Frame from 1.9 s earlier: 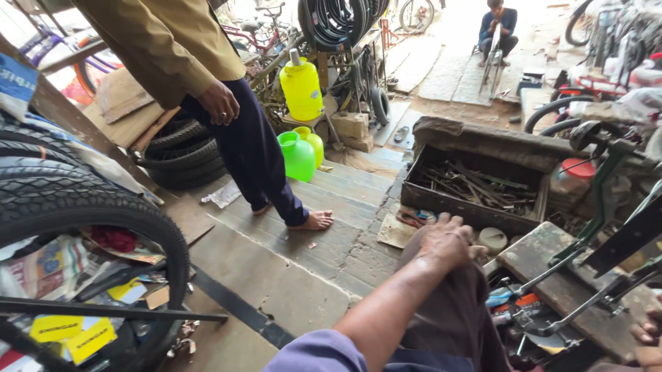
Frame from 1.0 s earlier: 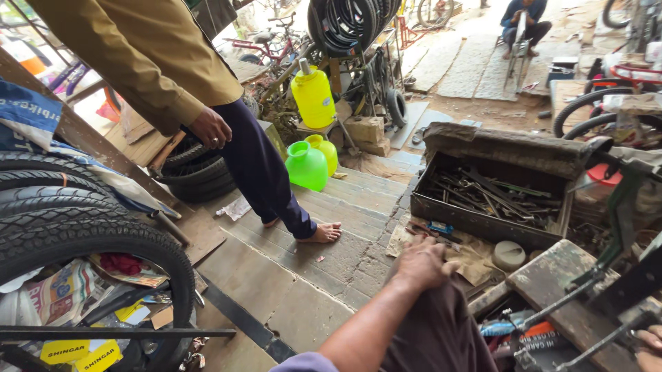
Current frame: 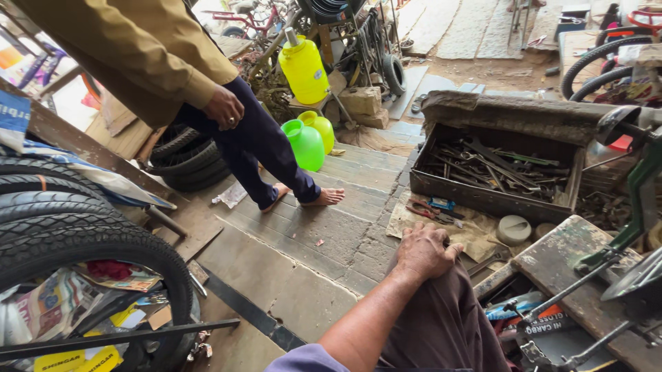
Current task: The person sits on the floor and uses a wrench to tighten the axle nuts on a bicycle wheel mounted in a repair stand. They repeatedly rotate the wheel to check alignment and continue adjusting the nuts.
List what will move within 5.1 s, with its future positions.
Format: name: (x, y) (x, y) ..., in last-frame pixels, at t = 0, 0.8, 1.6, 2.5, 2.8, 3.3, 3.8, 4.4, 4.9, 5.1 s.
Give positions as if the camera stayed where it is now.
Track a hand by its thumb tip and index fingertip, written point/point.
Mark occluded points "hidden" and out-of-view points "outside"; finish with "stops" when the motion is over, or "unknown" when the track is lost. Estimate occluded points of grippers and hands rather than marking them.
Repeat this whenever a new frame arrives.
left hand: (463, 247)/(445, 239) (451, 238)/(437, 234) (477, 262)/(480, 248) (655, 294)/(613, 201) (563, 255)/(550, 222) (476, 253)/(466, 239) stops
right hand: (658, 265)/(650, 269) (655, 285)/outside (645, 281)/outside (647, 278)/outside outside outside outside outside outside outside

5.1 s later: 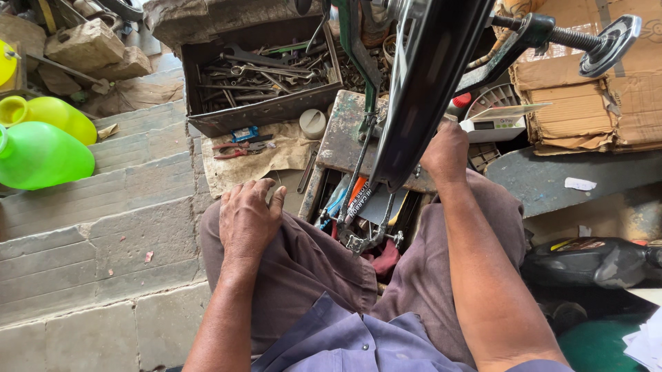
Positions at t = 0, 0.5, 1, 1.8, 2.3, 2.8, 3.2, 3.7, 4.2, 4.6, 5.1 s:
left hand: (284, 190)/(270, 182) (284, 190)/(271, 181) (285, 190)/(270, 181) (285, 189)/(272, 182) (285, 190)/(272, 182) (285, 191)/(272, 184) (284, 191)/(271, 184) (284, 191)/(272, 184) (284, 191)/(271, 183) (348, 189)/(342, 171) (380, 193)/(371, 164)

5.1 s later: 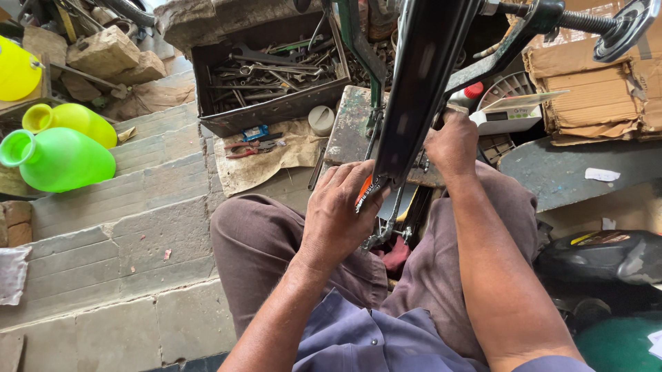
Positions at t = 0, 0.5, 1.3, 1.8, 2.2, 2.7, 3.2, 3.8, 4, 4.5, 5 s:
black spoked bicycle wheel: (422, 74) (419, 77) (420, 80) (418, 83) (418, 85) (420, 87) (421, 88) (425, 84) (431, 83) (425, 82) (418, 83)
left hand: (385, 191)/(375, 162) (384, 189)/(375, 164) (382, 188)/(375, 164) (381, 188)/(374, 162) (381, 189)/(374, 163) (382, 188)/(376, 164) (382, 188)/(377, 164) (386, 186)/(379, 166) (396, 174)/(384, 155) (382, 190)/(377, 162) (380, 184)/(380, 163)

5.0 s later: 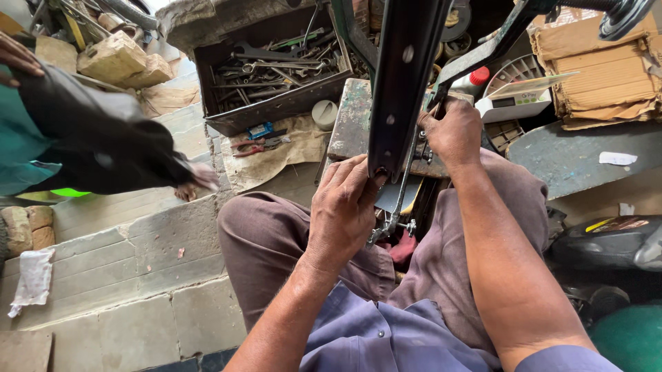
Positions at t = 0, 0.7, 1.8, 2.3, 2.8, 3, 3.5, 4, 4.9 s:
black spoked bicycle wheel: (405, 72) (400, 78) (353, 85) (347, 81) (358, 85) (359, 84) (359, 83) (372, 67) (379, 51)
round metal spoke wrench: hidden hidden (403, 140) (382, 135) (385, 138) (388, 143) (418, 105) (391, 132) (399, 118)
left hand: (380, 177)/(378, 156) (355, 145)/(356, 152) (390, 85)/(388, 80) (368, 105)/(377, 103) (394, 144)/(379, 133) (394, 133)/(383, 123) (386, 116)/(384, 92) (371, 126)/(375, 113) (358, 107)/(369, 98)
right hand: (410, 111)/(427, 118) (413, 108)/(445, 115) (414, 145)/(402, 123) (381, 137)/(374, 123) (395, 132)/(389, 124) (395, 159)/(381, 114) (419, 101)/(420, 87) (388, 127)/(386, 114) (400, 117)/(399, 100)

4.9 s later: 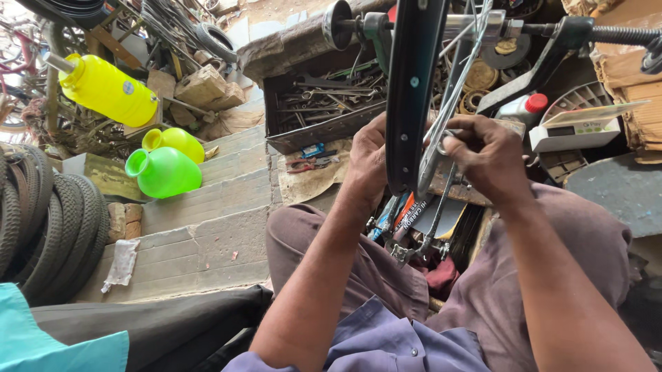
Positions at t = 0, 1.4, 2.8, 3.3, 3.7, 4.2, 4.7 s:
black spoked bicycle wheel: (429, 81) (440, 83) (428, 115) stops
round metal spoke wrench: (448, 142) (461, 148) stops
left hand: (406, 130)/(418, 122) (410, 202)/(405, 181) (402, 201)/(396, 188) unknown
right hand: (449, 141)/(449, 125) (463, 148)/(463, 133) stops

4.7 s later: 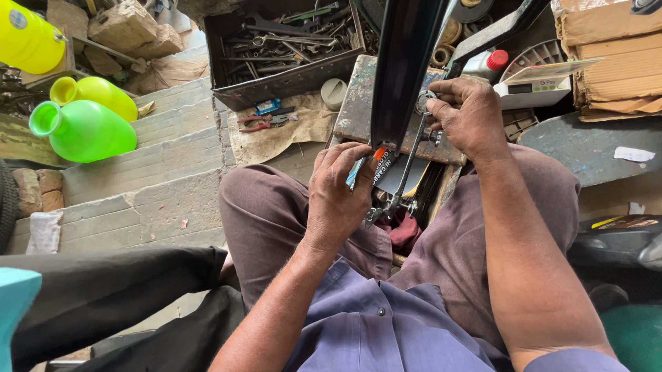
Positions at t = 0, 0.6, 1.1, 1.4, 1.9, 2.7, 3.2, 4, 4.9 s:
black spoked bicycle wheel: (408, 62) (409, 62) (423, 60) (408, 65) (436, 72) (436, 72) (436, 72) (436, 72) (399, 79)
left hand: (375, 161)/(370, 148) (374, 161)/(370, 150) (363, 13)/outside (360, 67)/(360, 53) (334, 161)/(327, 154) (337, 158)/(330, 160) (337, 158)/(329, 160) (338, 156)/(332, 156) (386, 153)/(383, 131)
right hand: (430, 103)/(430, 88) (430, 102)/(431, 86) (435, 101)/(435, 86) (433, 103)/(433, 89) (435, 102)/(432, 94) (433, 105)/(436, 102) (434, 104)/(438, 104) (434, 103)/(431, 99) (430, 102)/(429, 87)

